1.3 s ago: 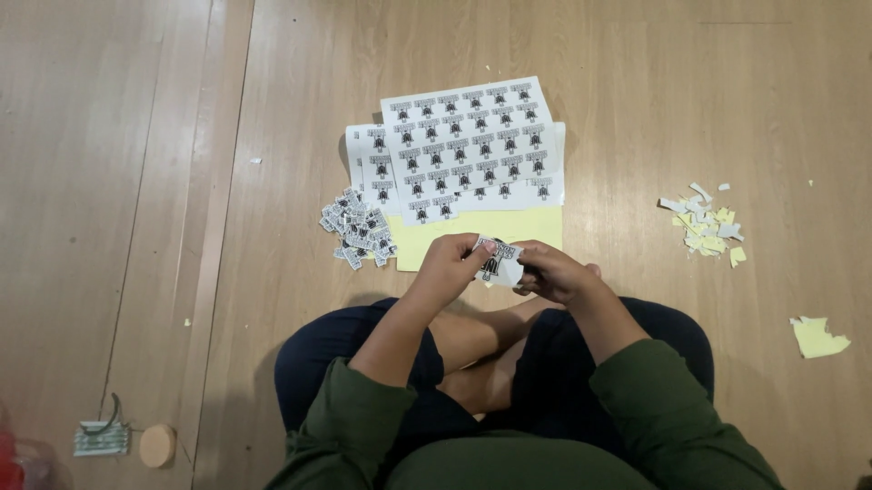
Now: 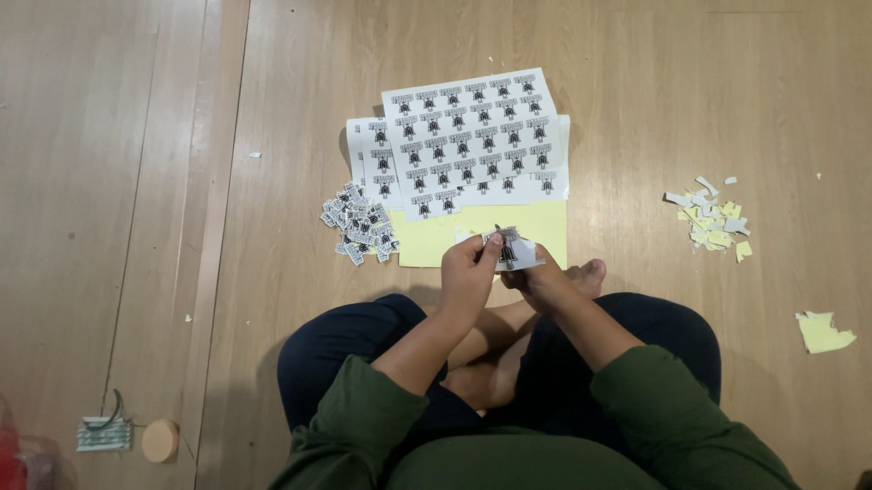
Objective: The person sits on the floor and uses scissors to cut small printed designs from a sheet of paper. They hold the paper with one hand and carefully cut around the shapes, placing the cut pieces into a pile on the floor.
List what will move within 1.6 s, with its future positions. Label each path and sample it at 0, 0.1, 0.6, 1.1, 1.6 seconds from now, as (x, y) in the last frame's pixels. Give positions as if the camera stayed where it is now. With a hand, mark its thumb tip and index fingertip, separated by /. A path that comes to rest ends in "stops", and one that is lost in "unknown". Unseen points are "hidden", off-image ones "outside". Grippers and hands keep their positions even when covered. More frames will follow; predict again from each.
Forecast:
small printed paper piece: (514, 250) (516, 249) (481, 225) (469, 218) (480, 223)
black thread snip scissors: (511, 261) (512, 260) (535, 230) (534, 237) (539, 231)
left hand: (492, 239)/(498, 263) (496, 239)/(499, 262) (464, 216)/(465, 245) (452, 207)/(449, 241) (474, 211)/(463, 237)
right hand: (502, 248)/(502, 255) (502, 244)/(504, 251) (553, 211)/(511, 240) (543, 251)/(504, 248) (526, 241)/(511, 228)

